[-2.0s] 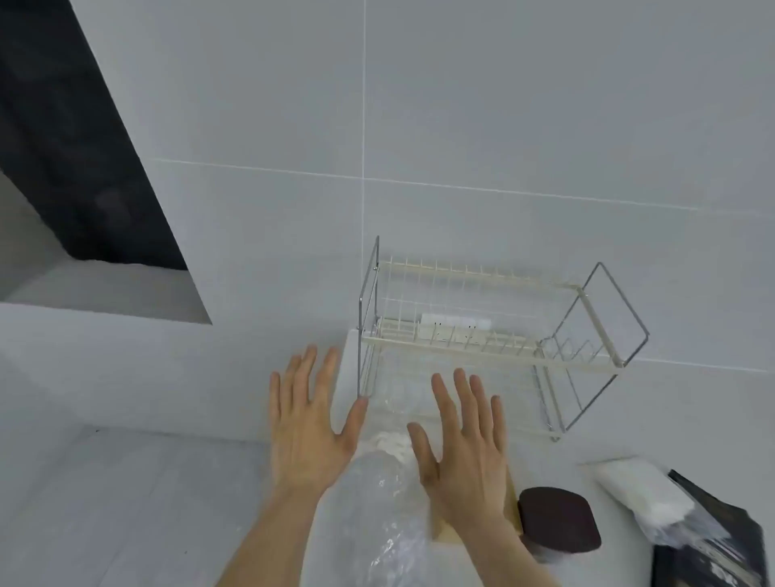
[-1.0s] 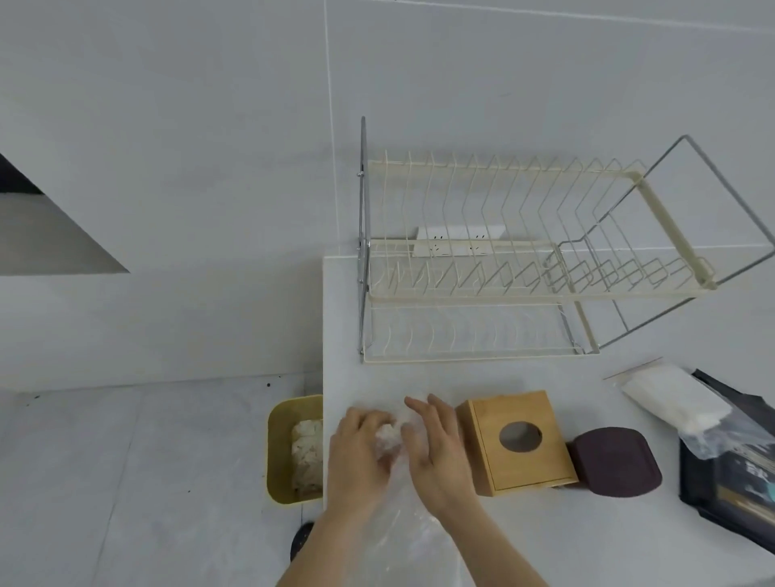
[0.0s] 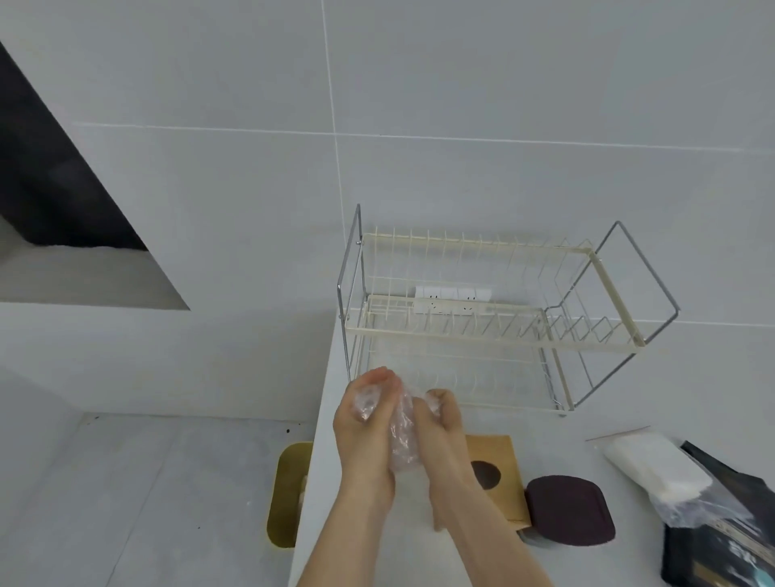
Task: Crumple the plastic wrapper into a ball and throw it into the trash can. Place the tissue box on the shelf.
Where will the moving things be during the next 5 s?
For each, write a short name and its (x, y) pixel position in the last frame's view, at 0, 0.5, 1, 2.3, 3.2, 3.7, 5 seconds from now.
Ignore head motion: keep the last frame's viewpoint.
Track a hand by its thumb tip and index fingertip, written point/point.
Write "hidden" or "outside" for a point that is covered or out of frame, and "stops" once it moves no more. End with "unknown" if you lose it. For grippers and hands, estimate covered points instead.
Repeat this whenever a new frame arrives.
clear plastic wrapper: (402, 426) (417, 409) (322, 419) (307, 485) (307, 485) hidden hidden
wooden tissue box: (492, 481) (492, 481) (492, 481) (492, 481) (492, 481) (492, 481) (420, 354)
left hand: (404, 375)/(391, 368) (409, 359)/(397, 363) (293, 389)/(295, 400) (277, 499)/(278, 490) (282, 431)/(269, 395) (457, 449)/(425, 409) (413, 359)/(394, 330)
right hand: (409, 393)/(413, 399) (425, 374)/(413, 402) (337, 371)/(288, 410) (292, 478)/(313, 465) (281, 439)/(283, 400) (483, 453)/(501, 415) (425, 390)/(442, 357)

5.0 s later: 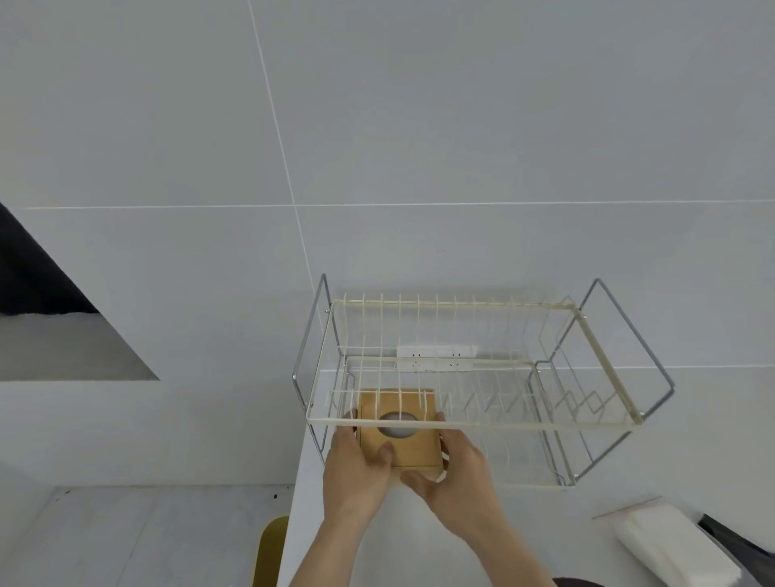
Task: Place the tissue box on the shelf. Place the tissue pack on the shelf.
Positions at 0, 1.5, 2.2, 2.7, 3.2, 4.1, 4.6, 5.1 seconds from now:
wooden tissue box: (398, 432) (382, 384) stops
white tissue pack in clear plastic: (672, 545) (672, 545) (665, 555) (656, 529) (530, 504) (476, 419) (456, 387) (453, 392)
left hand: (388, 444)/(367, 409) (420, 418)/(392, 421) (690, 550)/(646, 521) (639, 481)/(622, 470) (532, 484)/(520, 472) unknown
right hand: (403, 482)/(422, 436) (432, 422)/(437, 409) (701, 547)/(720, 527) (711, 561)/(713, 509) (585, 498)/(578, 480) unknown

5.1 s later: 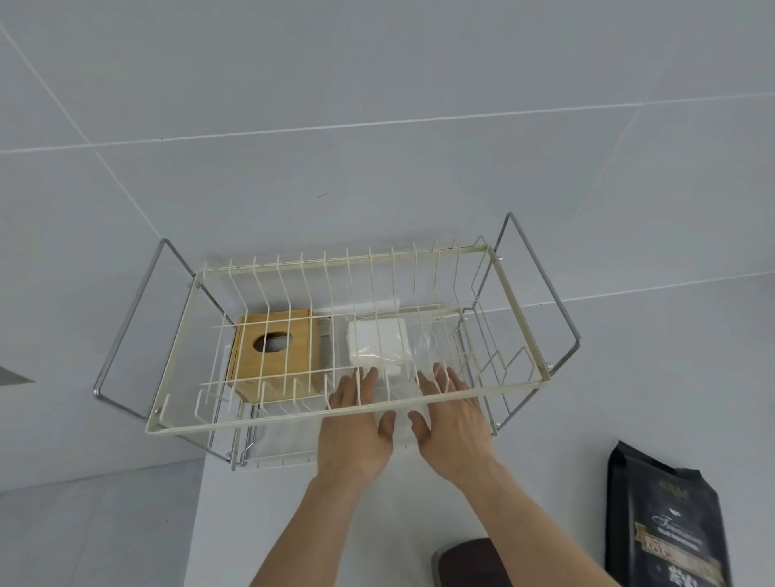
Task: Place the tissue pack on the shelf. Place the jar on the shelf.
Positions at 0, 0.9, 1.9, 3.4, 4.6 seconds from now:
dark brown cocoa jar: (470, 566) (478, 573) (334, 356) (240, 296) (221, 304)
black coffee bag: (666, 526) (666, 526) (666, 526) (666, 526) (688, 577)
left hand: (387, 407)/(367, 367) (468, 578)/(417, 533) (261, 303)/(246, 348) (211, 339)/(204, 274) (650, 497)/(629, 475)
right hand: (414, 412)/(419, 369) (505, 557)/(517, 538) (361, 303)/(386, 314) (228, 287)/(241, 293) (737, 486)/(735, 498)

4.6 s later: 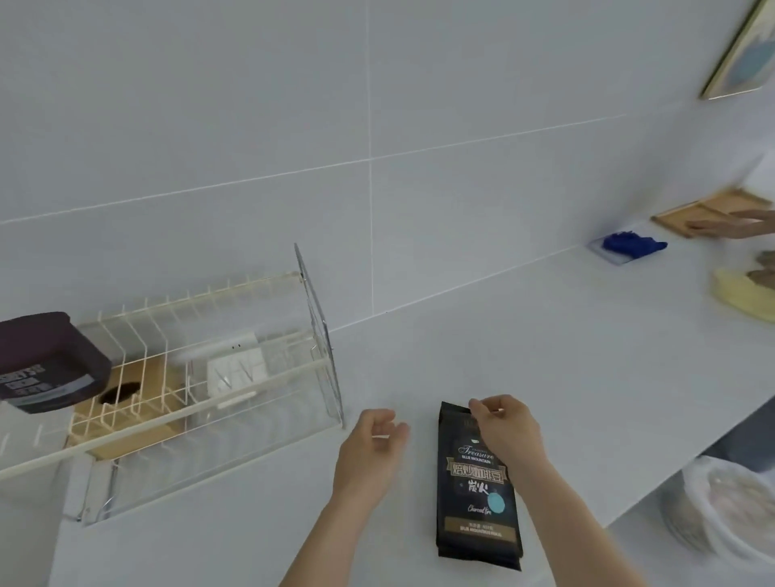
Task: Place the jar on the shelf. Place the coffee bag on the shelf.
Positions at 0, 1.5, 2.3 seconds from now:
black coffee bag: (478, 484) (409, 199) outside
left hand: (403, 422)/(397, 413) (410, 243)/(383, 207) (128, 309)/(92, 272)
right hand: (473, 402)/(477, 410) (425, 238)/(443, 217) (158, 275)/(178, 258)

